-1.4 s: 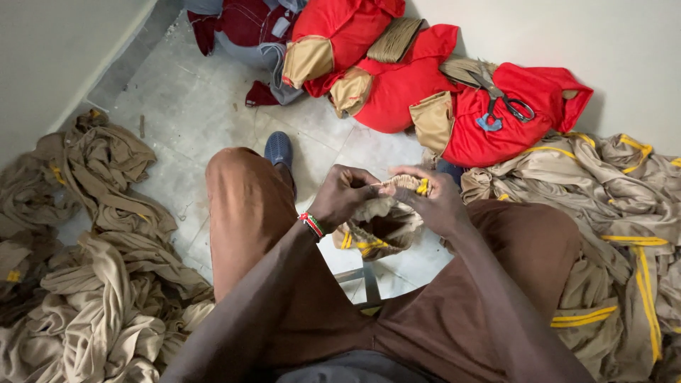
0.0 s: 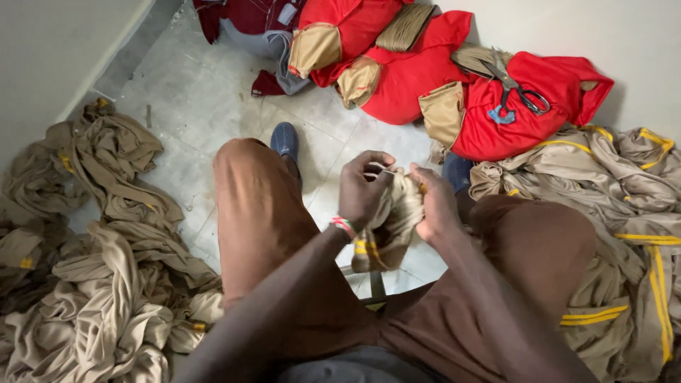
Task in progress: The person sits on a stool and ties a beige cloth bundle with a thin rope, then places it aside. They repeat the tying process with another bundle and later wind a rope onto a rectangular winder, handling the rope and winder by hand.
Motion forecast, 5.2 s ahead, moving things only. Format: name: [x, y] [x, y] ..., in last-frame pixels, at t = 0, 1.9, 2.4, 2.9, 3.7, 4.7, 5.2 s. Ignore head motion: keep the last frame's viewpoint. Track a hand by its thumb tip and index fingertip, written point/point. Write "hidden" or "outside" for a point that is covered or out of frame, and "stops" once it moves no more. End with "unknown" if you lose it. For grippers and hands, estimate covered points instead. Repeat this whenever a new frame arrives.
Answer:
beige garment with yellow stripes and drawstring: [392, 221] [401, 215] [351, 206] [403, 213] [419, 212] [365, 206] [367, 193]
small metal threading needle: [385, 169] [516, 157] [504, 153] [436, 176] [469, 168] [418, 176] [471, 162]
left hand: [391, 173]/[395, 166] [381, 187]/[379, 202] [354, 177]/[355, 192] [384, 199]/[385, 170] [368, 174]/[370, 171] [355, 166]/[359, 168] [298, 133]/[306, 134]
right hand: [411, 167]/[409, 175] [530, 149]/[512, 155] [492, 162]/[489, 166] [421, 208]/[431, 194] [456, 197]/[470, 184] [394, 195]/[410, 192] [414, 176]/[426, 174]

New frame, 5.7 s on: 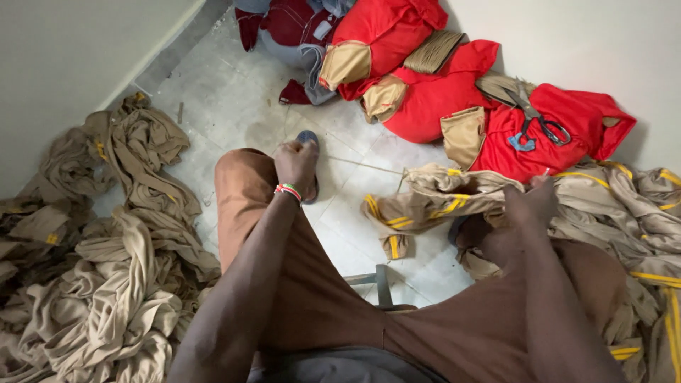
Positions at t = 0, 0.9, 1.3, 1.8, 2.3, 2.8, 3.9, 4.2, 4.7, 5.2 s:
beige garment with yellow stripes and drawstring: [431, 199] [395, 200] [398, 194] [403, 189] [404, 192] [406, 220] hidden hidden hidden hidden
small metal threading needle: [546, 172] [481, 189] [510, 188] hidden hidden hidden hidden hidden hidden hidden
left hand: [313, 145]/[312, 156] [351, 156]/[344, 148] [335, 149]/[327, 141] [322, 140]/[317, 134] [315, 143]/[318, 135] [405, 179]/[401, 175] [408, 206]/[406, 207] [409, 214]/[407, 215] [396, 173]/[391, 172] [440, 67]/[433, 43]
right hand: [509, 190]/[529, 183] [453, 210]/[471, 200] [474, 208]/[497, 202] [502, 210]/[523, 201] [504, 206]/[531, 200] [433, 211]/[433, 177] outside [631, 371]/[622, 371] [425, 136]/[423, 153] [418, 125]/[421, 139]

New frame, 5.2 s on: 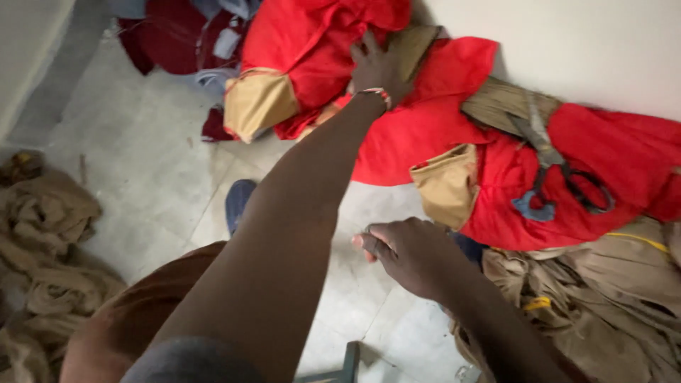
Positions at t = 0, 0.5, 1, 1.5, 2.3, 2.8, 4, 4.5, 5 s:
rectangular winder of beige rope: [410, 53] [341, 221] outside outside outside outside outside outside [196, 335]
small metal threading needle: hidden hidden hidden hidden outside outside hidden outside [500, 362]
left hand: [411, 84]/[397, 46] [306, 238]/[308, 245] outside outside outside outside outside outside [193, 360]/[168, 312]
right hand: [364, 241]/[372, 261] [446, 184]/[431, 210] outside outside outside outside outside outside [570, 374]/[557, 366]

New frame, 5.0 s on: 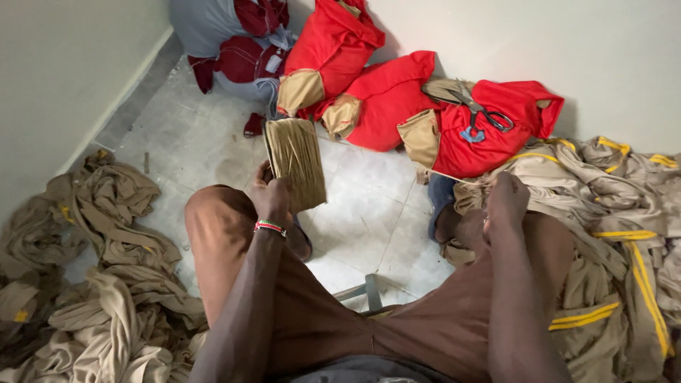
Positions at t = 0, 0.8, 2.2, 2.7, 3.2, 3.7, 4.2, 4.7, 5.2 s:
rectangular winder of beige rope: [296, 164] [307, 177] [333, 170] [341, 177] [319, 171] [284, 152] [295, 166] [333, 166] [330, 148]
small metal threading needle: [463, 185] [481, 176] hidden hidden hidden hidden hidden hidden [376, 108]
left hand: [291, 185]/[276, 159] [291, 192]/[286, 165] [317, 170]/[319, 157] [313, 174]/[326, 158] [299, 172]/[301, 151] [297, 167]/[271, 146] [302, 175]/[282, 157] [333, 174]/[320, 155] [307, 165]/[309, 123]
right hand: [499, 181]/[493, 182] [472, 178]/[469, 174] [421, 197]/[412, 190] [371, 180]/[387, 152] [447, 184]/[447, 180] [474, 166]/[473, 161] [456, 189]/[451, 181] [424, 167]/[422, 185] [356, 125]/[363, 122]

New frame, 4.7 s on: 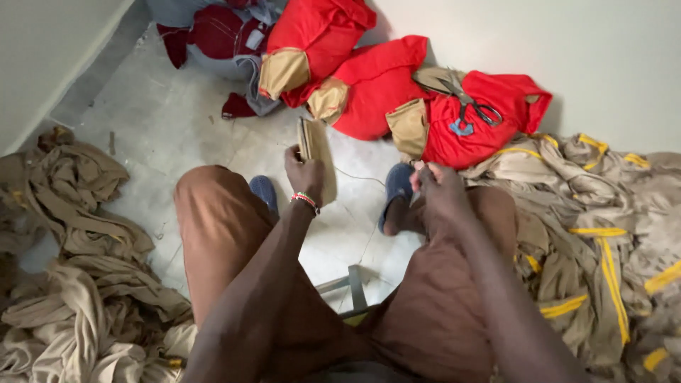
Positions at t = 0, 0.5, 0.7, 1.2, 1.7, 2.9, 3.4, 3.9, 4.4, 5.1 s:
rectangular winder of beige rope: [317, 160] [315, 142] [300, 169] [293, 103] [332, 119] [341, 67] [300, 149] [351, 88] [327, 144] [325, 150]
small metal threading needle: hidden [366, 99] [365, 78] [328, 86] [346, 77] [378, 63] [382, 66] [386, 70] hidden hidden
left hand: [317, 168]/[303, 147] [290, 161]/[292, 113] [281, 163]/[297, 145] [286, 92]/[285, 91] [292, 112]/[292, 83] [319, 143]/[334, 146] [249, 83]/[265, 74] [310, 119]/[311, 133] [224, 62]/[250, 60] [205, 36]/[232, 34]
right hand: [413, 165]/[410, 183] [344, 118]/[351, 114] [340, 88]/[358, 91] [310, 87]/[320, 100] [343, 112]/[346, 94] [356, 76]/[376, 77] [320, 129]/[337, 113] [366, 83]/[387, 82] [345, 133]/[356, 115] [343, 148]/[350, 136]

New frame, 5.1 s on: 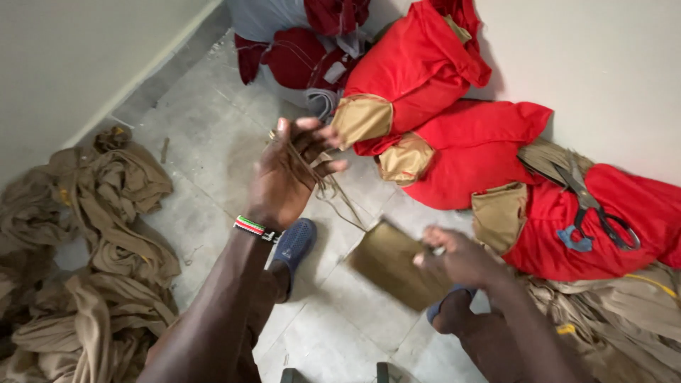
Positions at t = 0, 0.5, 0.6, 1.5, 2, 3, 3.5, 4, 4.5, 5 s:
rectangular winder of beige rope: [398, 265] [472, 163] [466, 188] [444, 221] [448, 180] [481, 331] outside [421, 313] [414, 355] outside
small metal threading needle: hidden [533, 179] [531, 179] [514, 178] [505, 177] outside hidden hidden hidden hidden
left hand: [282, 122]/[318, 123] [393, 241]/[398, 260] [357, 194]/[354, 207] [328, 140]/[339, 163] [398, 221]/[415, 233] outside [344, 367]/[361, 328] outside [363, 332]/[390, 337] [282, 300]/[329, 276]
right hand: [423, 270]/[437, 257] [493, 175]/[524, 193] [482, 200]/[512, 204] [456, 223]/[471, 220] [476, 189]/[500, 196] [505, 348]/[517, 362] outside [469, 321]/[460, 324] [450, 352]/[521, 379] outside

